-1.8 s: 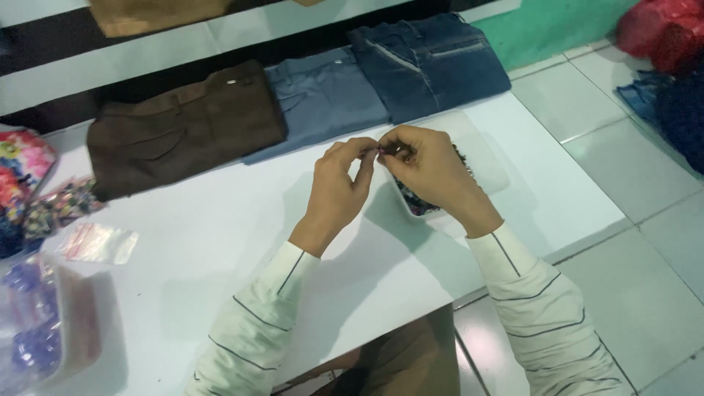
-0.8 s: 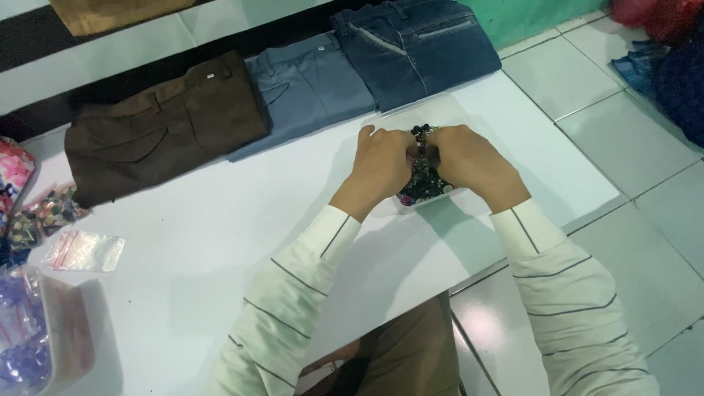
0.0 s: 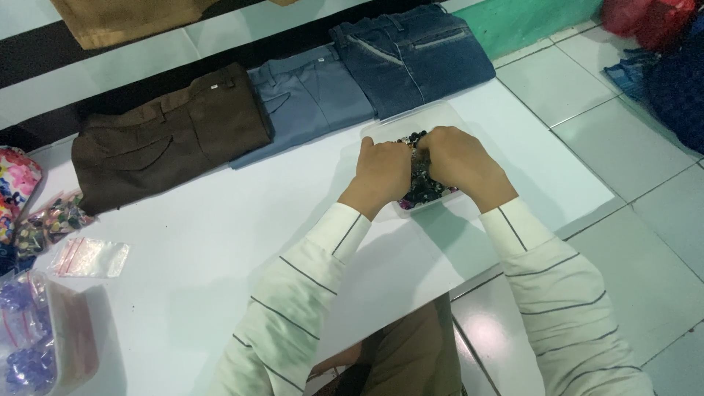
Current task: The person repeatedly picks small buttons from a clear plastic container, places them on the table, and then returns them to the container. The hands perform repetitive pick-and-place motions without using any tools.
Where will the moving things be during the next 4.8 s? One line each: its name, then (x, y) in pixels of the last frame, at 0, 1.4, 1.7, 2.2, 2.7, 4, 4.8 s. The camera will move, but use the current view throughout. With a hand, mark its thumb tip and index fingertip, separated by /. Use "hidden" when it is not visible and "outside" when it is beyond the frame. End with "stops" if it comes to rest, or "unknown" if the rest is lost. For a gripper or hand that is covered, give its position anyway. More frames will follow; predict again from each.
small purple button: hidden hidden hidden (390, 147) (250, 202) (234, 218) (241, 215)
left hand: (394, 168)/(397, 179) (389, 163)/(394, 162) (387, 163)/(393, 163) (375, 159)/(384, 132) (222, 220)/(232, 206) (220, 231)/(220, 222) (230, 215)/(227, 204)
right hand: (438, 164)/(428, 161) (425, 164)/(423, 165) (425, 167)/(421, 162) (399, 161)/(385, 147) (242, 207)/(230, 203) (224, 224)/(215, 217) (305, 264)/(297, 243)

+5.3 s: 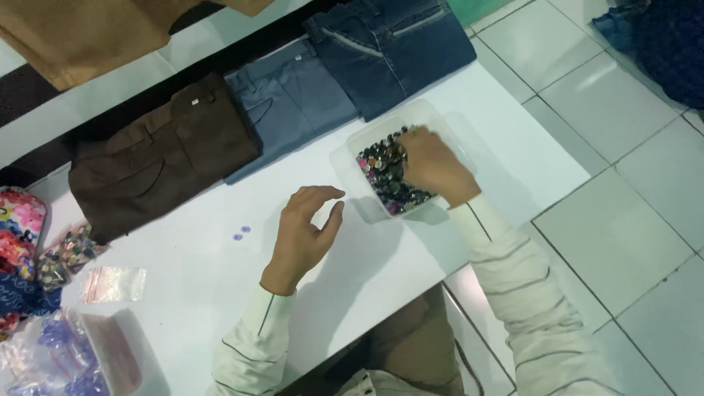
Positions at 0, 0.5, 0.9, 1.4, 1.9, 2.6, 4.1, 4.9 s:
small purple button: hidden hidden hidden hidden hidden hidden (371, 188) (239, 253)
left hand: (339, 205)/(345, 195) (367, 160)/(375, 152) (347, 164)/(369, 144) (346, 164)/(361, 141) (355, 168)/(364, 149) (388, 168)/(388, 158) (376, 200)/(376, 193) (243, 259)/(239, 253)
right hand: (405, 165)/(401, 143) (426, 178)/(416, 184) (408, 178)/(395, 190) (423, 150)/(418, 150) (400, 157)/(398, 154) (400, 166)/(394, 163) (380, 196)/(370, 181) (242, 254)/(241, 247)

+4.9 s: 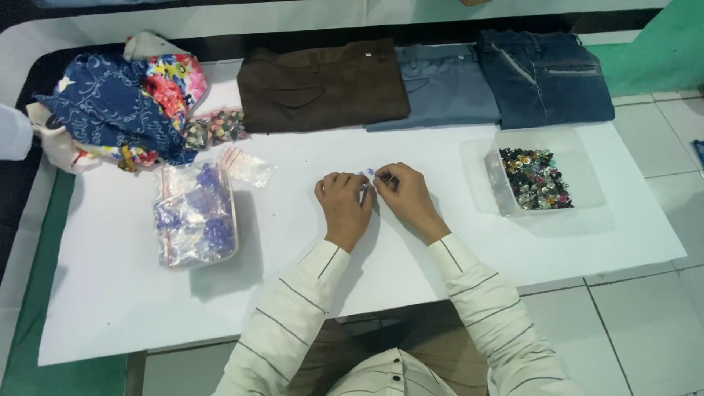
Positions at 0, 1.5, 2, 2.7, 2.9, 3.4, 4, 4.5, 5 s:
small purple button: hidden (363, 179) (365, 176) (367, 178) (368, 180) (373, 179) (379, 178) stops
left hand: (367, 188)/(367, 182) (360, 183)/(359, 174) (365, 187)/(361, 171) (366, 188)/(364, 170) (368, 188)/(364, 171) (413, 183)/(422, 168) (540, 158)/(550, 156) (529, 157)/(526, 162) (534, 170)/(529, 165)
right hand: (377, 181)/(376, 176) (383, 183)/(380, 173) (384, 185)/(375, 169) (381, 184)/(379, 178) (379, 184)/(379, 178) (425, 190)/(418, 177) (575, 171)/(566, 173) (584, 181)/(566, 177) (578, 180)/(562, 170)

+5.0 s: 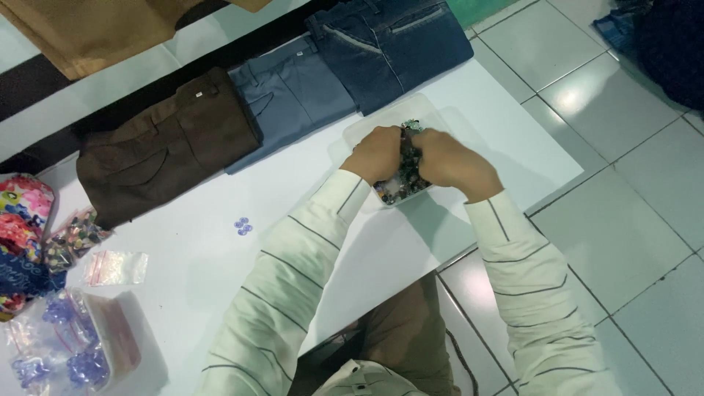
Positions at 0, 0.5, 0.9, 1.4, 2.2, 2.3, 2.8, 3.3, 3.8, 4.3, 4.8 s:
small purple button: hidden hidden hidden hidden hidden hidden hidden hidden hidden (370, 152) (282, 204)
left hand: (392, 156)/(390, 152) (376, 145)/(382, 142) (379, 154)/(381, 156) (385, 153)/(387, 151) (387, 154)/(388, 159) (389, 155)/(388, 159) (383, 154)/(383, 159) (384, 154)/(384, 158) (387, 157)/(390, 152) (365, 166)/(369, 158) (284, 213)/(283, 202)
right hand: (425, 159)/(415, 149) (379, 186)/(380, 183) (419, 152)/(413, 140) (428, 163)/(425, 160) (422, 153)/(420, 165) (422, 154)/(422, 165) (410, 161)/(409, 167) (417, 156)/(416, 160) (413, 159)/(408, 159) (379, 160)/(374, 152) (285, 205)/(276, 199)

